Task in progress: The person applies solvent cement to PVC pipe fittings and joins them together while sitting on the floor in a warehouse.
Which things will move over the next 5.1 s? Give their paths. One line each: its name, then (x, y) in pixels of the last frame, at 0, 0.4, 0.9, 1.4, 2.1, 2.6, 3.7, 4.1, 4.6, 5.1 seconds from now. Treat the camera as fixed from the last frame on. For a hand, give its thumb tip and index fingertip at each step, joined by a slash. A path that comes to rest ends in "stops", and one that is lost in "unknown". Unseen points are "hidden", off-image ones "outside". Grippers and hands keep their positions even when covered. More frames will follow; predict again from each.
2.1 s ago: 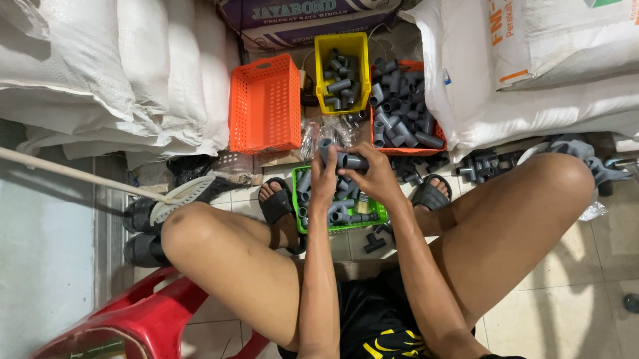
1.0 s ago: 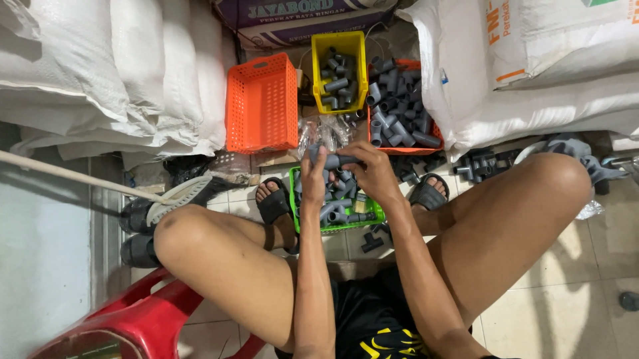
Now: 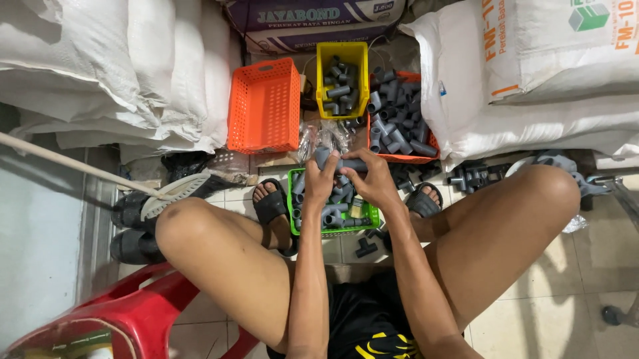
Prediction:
gray PVC tee fitting: (335, 162) (333, 162) (378, 149) (413, 165) hidden hidden hidden hidden hidden hidden
gray PVC tee fitting: hidden hidden hidden hidden (339, 189) (330, 194) (345, 170) (344, 168) (352, 171) (338, 160)
paintbrush with red-tipped handle: (356, 205) (356, 205) (356, 205) (356, 205) (356, 205) (358, 184) (340, 163) (327, 167) (331, 162) (299, 187)
left hand: (334, 151)/(336, 161) (338, 158)/(330, 154) (334, 157)/(333, 163) (327, 207)/(326, 200) (343, 192)/(338, 192) (329, 184)/(330, 186) (333, 154)/(352, 159) (323, 149)/(356, 163) (342, 156)/(365, 171) (328, 149)/(337, 150)
right hand: (343, 171)/(343, 160) (337, 167)/(338, 162) (383, 151)/(387, 148) (361, 179)/(363, 172) (350, 181)/(356, 185) (348, 207)/(360, 199) (355, 162)/(353, 160) (362, 155)/(360, 155) (366, 154)/(364, 156) (341, 173)/(343, 166)

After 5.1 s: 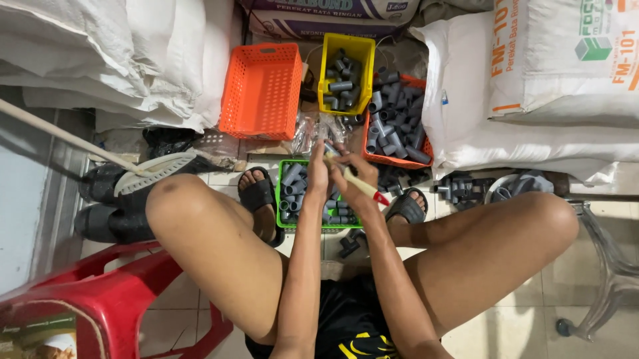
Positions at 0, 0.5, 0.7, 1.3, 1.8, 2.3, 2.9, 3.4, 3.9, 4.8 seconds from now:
gray PVC tee fitting: (330, 155) (337, 155) (339, 160) (339, 164) (329, 158) (334, 157) (341, 161) (343, 158) (347, 162) (341, 160)
paintbrush with red-tipped handle: (357, 182) (376, 174) (376, 170) (379, 168) (361, 168) (356, 166) (365, 168) (389, 160) (395, 163) (378, 159)
left hand: (321, 142)/(331, 144) (328, 136)/(348, 134) (334, 135)/(349, 139) (339, 144)/(326, 119) (317, 137)/(334, 142) (331, 143)/(339, 141) (340, 143)/(354, 139) (346, 146)/(349, 142) (354, 147)/(355, 145) (337, 138)/(356, 144)
right hand: (333, 168)/(336, 161) (356, 157)/(357, 153) (355, 152)/(357, 146) (352, 164)/(359, 150) (338, 175)/(339, 167) (337, 171)/(337, 164) (352, 153)/(348, 149) (362, 151)/(366, 142) (362, 156)/(362, 149) (345, 167)/(345, 167)

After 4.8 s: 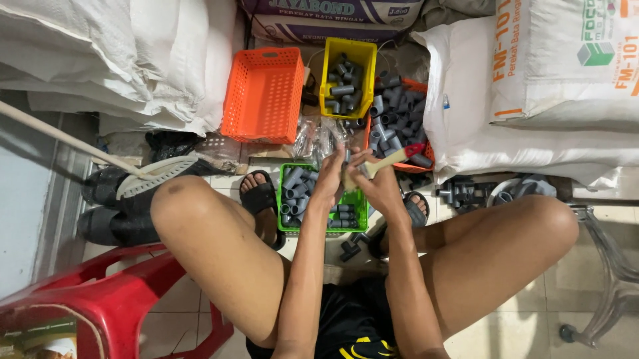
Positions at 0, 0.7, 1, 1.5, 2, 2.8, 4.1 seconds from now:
gray PVC tee fitting: (345, 164) (349, 164) (350, 164) (354, 167) (353, 164) (358, 166) (346, 166)
paintbrush with red-tipped handle: (384, 163) (388, 164) (388, 162) (403, 165) (397, 166) (390, 173) (379, 177)
left hand: (342, 142)/(360, 148) (346, 146)/(361, 156) (347, 147)/(359, 154) (358, 149)/(365, 148) (346, 145)/(359, 154) (350, 141)/(366, 153) (340, 152)/(351, 162)
right hand: (350, 170)/(349, 171) (353, 165)/(353, 163) (355, 171)/(355, 168) (364, 162)/(365, 157) (367, 154)/(367, 150) (360, 155)/(362, 149) (350, 176)/(346, 167)

